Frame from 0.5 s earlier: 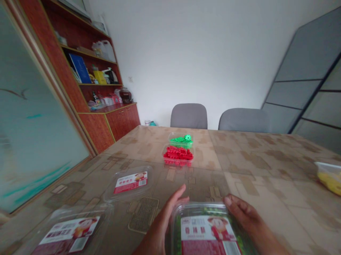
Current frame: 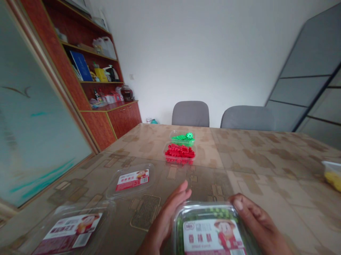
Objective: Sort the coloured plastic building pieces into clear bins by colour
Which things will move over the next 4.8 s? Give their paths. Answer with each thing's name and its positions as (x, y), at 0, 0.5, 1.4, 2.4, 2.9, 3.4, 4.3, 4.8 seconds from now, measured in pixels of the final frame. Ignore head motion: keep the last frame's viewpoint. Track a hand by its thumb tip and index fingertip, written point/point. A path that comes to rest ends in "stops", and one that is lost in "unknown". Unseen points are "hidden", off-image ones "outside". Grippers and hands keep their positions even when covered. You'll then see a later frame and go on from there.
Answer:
clear bin of light green pieces: (211, 239) (210, 238) (208, 233) (214, 238) (214, 237) (214, 238) (207, 228) (209, 239)
clear lid with red-clad farmer label: (212, 238) (211, 237) (207, 226) (213, 228) (212, 227) (212, 228) (205, 220) (209, 237)
left hand: (181, 194)/(189, 182) (189, 227)/(188, 188) outside/(186, 193) outside/(221, 227) outside/(219, 228) (206, 251)/(219, 232) (183, 228)/(179, 188) (182, 245)/(183, 206)
right hand: (233, 199)/(235, 217) (233, 199)/(231, 213) outside/(212, 206) (240, 242)/(229, 207) unknown

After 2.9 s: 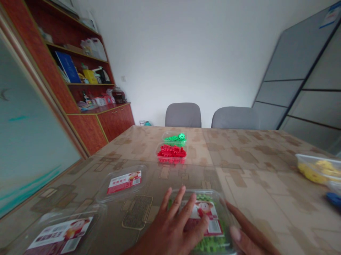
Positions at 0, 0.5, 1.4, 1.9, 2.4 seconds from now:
clear bin of light green pieces: (201, 228) (201, 229) (195, 221) (196, 230) (199, 231)
clear lid with red-clad farmer label: (200, 220) (200, 220) (194, 214) (196, 228) (199, 230)
left hand: outside/(206, 220) (195, 242)/(206, 224) (173, 223)/(169, 186) (172, 238)/(173, 202) (173, 238)/(174, 199)

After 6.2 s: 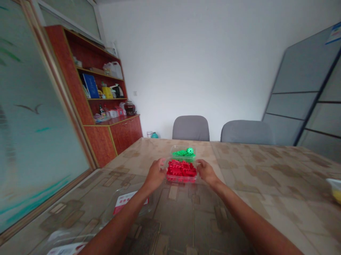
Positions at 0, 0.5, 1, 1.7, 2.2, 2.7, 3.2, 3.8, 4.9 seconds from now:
clear bin of red pieces: (182, 170) (209, 237) (204, 245) (206, 254) outside outside outside outside outside
clear lid with red and white label: (129, 201) (129, 201) (134, 200) (195, 238) (212, 250) (214, 254) (210, 252) outside outside
left hand: (165, 168)/(166, 159) (178, 228)/(182, 193) (131, 222)/(140, 184) outside/(197, 211) outside/(211, 219) outside/(204, 213) (182, 219)/(179, 218) (179, 227)/(178, 223) (179, 233)/(179, 234)
right hand: (193, 162)/(193, 161) (230, 222)/(222, 208) (230, 235)/(219, 219) (242, 226)/(229, 224) (234, 217)/(228, 232) (230, 220)/(222, 230) (228, 218)/(225, 231) (228, 214)/(229, 232) (246, 218)/(237, 232)

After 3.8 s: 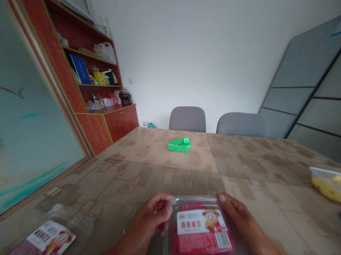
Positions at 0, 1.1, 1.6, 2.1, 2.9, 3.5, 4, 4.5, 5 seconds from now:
clear bin of red pieces: (202, 235) (209, 238) (209, 238) (203, 239) (203, 238) (204, 238) (202, 235) (202, 237) (201, 242)
clear lid with red and white label: (202, 230) (210, 233) (209, 233) (203, 233) (203, 234) (204, 233) (203, 231) (203, 232) (202, 238)
left hand: (172, 207)/(172, 204) (172, 211)/(172, 213) (172, 211)/(170, 214) (174, 205)/(172, 209) (175, 205)/(173, 207) (177, 203)/(173, 207) (180, 198)/(173, 209) (183, 200)/(175, 210) (181, 204)/(177, 210)
right hand: (219, 195)/(218, 211) (234, 198)/(225, 210) (232, 198)/(221, 212) (220, 199)/(213, 210) unknown

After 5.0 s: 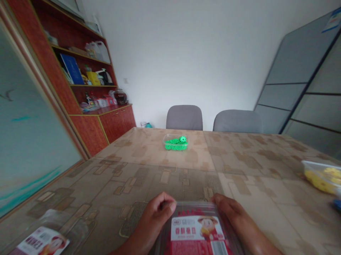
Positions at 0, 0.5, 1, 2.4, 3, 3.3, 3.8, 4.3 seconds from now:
clear bin of red pieces: (197, 239) (198, 240) (200, 238) (188, 206) (188, 205) (188, 207) (190, 209) (192, 212)
clear lid with red and white label: (197, 236) (198, 238) (200, 235) (189, 199) (188, 199) (189, 201) (190, 204) (192, 206)
left hand: (177, 202)/(173, 209) (174, 202)/(172, 210) (173, 207)/(171, 209) (168, 198)/(160, 205) (167, 198)/(167, 187) (167, 200)/(167, 188) (167, 201)/(165, 187) (169, 205)/(171, 190)
right hand: (213, 197)/(217, 214) (210, 198)/(216, 213) (213, 197)/(217, 212) (214, 201)/(210, 208) (214, 200)/(208, 206) (216, 201)/(208, 200) (216, 204)/(206, 200) (220, 202)/(211, 197)

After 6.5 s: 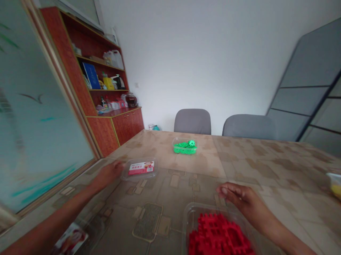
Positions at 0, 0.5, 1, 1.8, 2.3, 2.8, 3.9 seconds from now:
clear bin of red pieces: (218, 235) (218, 235) (218, 235) (224, 248) stops
clear lid with maroon and white label: (69, 239) (55, 248) (100, 217) (226, 242) (220, 239) stops
left hand: (125, 166)/(125, 166) (78, 207)/(82, 209) (99, 188)/(99, 187) (191, 208)/(188, 206) (192, 211)/(188, 213) (191, 210)/(190, 200) (188, 222)/(188, 190)
right hand: (221, 189)/(220, 199) (218, 194)/(216, 199) (223, 192)/(216, 194) (249, 218)/(240, 215) (240, 213)/(237, 218) unknown

